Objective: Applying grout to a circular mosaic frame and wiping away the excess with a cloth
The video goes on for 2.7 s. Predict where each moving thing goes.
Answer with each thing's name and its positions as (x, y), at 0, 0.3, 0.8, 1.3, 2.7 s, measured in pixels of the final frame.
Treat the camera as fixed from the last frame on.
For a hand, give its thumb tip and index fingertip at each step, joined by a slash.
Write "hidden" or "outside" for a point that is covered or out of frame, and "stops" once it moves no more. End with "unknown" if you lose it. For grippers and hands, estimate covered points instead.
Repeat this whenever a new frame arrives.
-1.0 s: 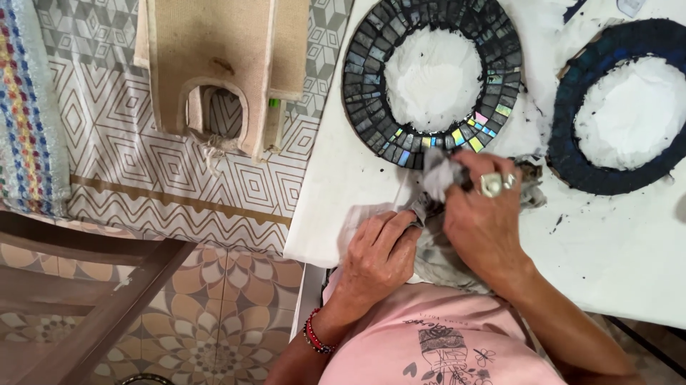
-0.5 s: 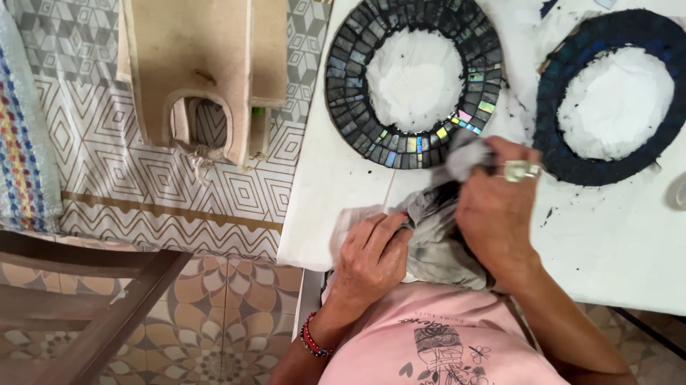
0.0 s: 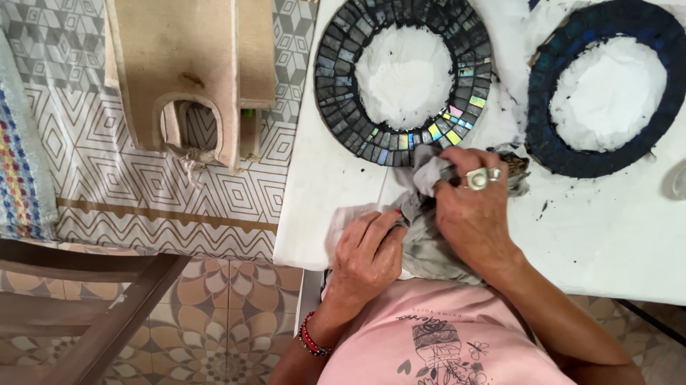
stained gray cloth: (431, 222) (447, 222) (498, 228) (535, 250) (497, 189)
left hand: (399, 225)/(401, 230) (389, 234)/(401, 233) (341, 233)/(346, 223) (505, 339)/(540, 303) (344, 185)/(326, 165)
right hand: (444, 176)/(446, 191) (482, 209)/(478, 213) (660, 216)/(603, 171) (672, 322)/(614, 185) (535, 131)/(514, 108)

